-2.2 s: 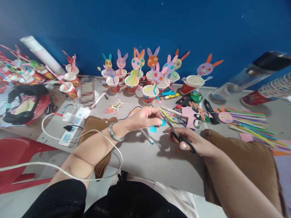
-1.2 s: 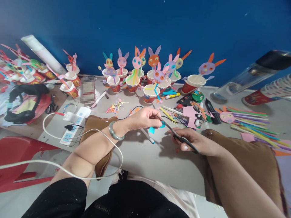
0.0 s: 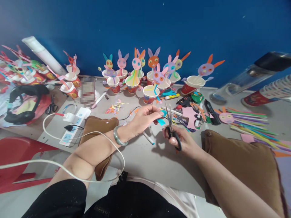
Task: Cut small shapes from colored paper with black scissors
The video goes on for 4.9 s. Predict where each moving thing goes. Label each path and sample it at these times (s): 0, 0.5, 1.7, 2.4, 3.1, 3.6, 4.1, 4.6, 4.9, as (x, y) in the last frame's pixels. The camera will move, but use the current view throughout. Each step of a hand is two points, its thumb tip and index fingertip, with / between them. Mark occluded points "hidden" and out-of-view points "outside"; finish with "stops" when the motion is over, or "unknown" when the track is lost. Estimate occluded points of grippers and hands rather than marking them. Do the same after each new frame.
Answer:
black scissors: (171, 127) (170, 127) (169, 126) (186, 123) (187, 116) (185, 114) stops
turquoise paper piece: (162, 119) (164, 119) (164, 119) (164, 122) (171, 122) stops
small turquoise paper cutout: hidden hidden hidden (163, 115) (154, 127) (147, 129) (147, 129) hidden hidden
left hand: (165, 112)/(159, 115) (166, 114)/(160, 115) (166, 114)/(160, 116) (166, 115)/(160, 117) (152, 125)/(152, 127) (145, 128)/(144, 127) (145, 127)/(146, 128) (142, 134)/(145, 134) (144, 130)/(145, 129)
right hand: (169, 139)/(168, 138) (168, 139)/(167, 139) (168, 137)/(168, 139) (168, 130)/(176, 131) (173, 121)/(177, 123) (171, 121)/(176, 125) stops

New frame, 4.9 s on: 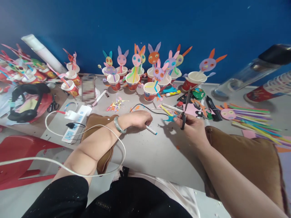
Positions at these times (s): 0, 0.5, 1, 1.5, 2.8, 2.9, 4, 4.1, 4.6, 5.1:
black scissors: (185, 111) (183, 114) (187, 113) (173, 121) stops
turquoise paper piece: (170, 119) (170, 121) (171, 118) (170, 107) (168, 109) stops
left hand: (144, 127)/(146, 126) (176, 126)/(170, 124) (176, 120)/(168, 121) (172, 108)/(167, 112) (174, 110)/(166, 115) (174, 110)/(166, 115) (175, 111)/(166, 115) (174, 111)/(166, 115) (173, 111)/(164, 115) (173, 111)/(162, 115)
right hand: (170, 117)/(177, 121) (168, 122)/(173, 123) (172, 119)/(176, 124) (166, 132)/(165, 129) (162, 131)/(166, 132) (162, 131)/(166, 132) (165, 131)/(168, 133) (166, 132)/(168, 133) (169, 133)/(169, 134) (168, 134)/(170, 135)

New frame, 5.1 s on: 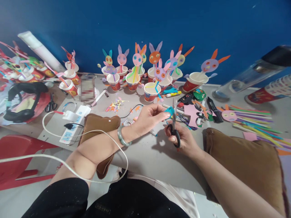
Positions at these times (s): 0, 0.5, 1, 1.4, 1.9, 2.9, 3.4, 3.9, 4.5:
left hand: (175, 113)/(163, 117) (174, 113)/(163, 116) (174, 112)/(162, 115) (175, 113)/(162, 115) (174, 113)/(162, 115) (170, 114)/(163, 115) (171, 115)/(166, 116) (170, 113)/(163, 116) (169, 115)/(163, 117)

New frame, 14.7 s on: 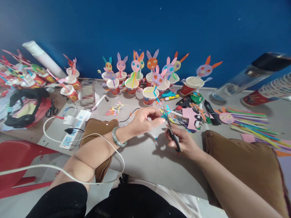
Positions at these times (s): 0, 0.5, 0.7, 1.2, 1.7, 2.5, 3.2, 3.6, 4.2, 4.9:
turquoise paper piece: (165, 117) (164, 116) (164, 117) (164, 117) (163, 116) (164, 117) (164, 117) (164, 118) (163, 117) (157, 109)
left hand: (166, 120)/(159, 122) (165, 118)/(159, 121) (165, 118)/(159, 121) (166, 119)/(159, 121) (164, 118)/(158, 119) (165, 119)/(158, 120) (165, 119)/(158, 120) (164, 120)/(158, 122) (164, 119)/(157, 121) (158, 109)/(152, 112)
right hand: (168, 144)/(173, 142) (168, 144)/(173, 142) (168, 143)/(172, 142) (168, 143)/(172, 142) (168, 143)/(172, 142) (168, 144)/(173, 143) (168, 144)/(173, 143) (168, 145)/(172, 143) (168, 144)/(173, 143) (166, 137)/(171, 139)

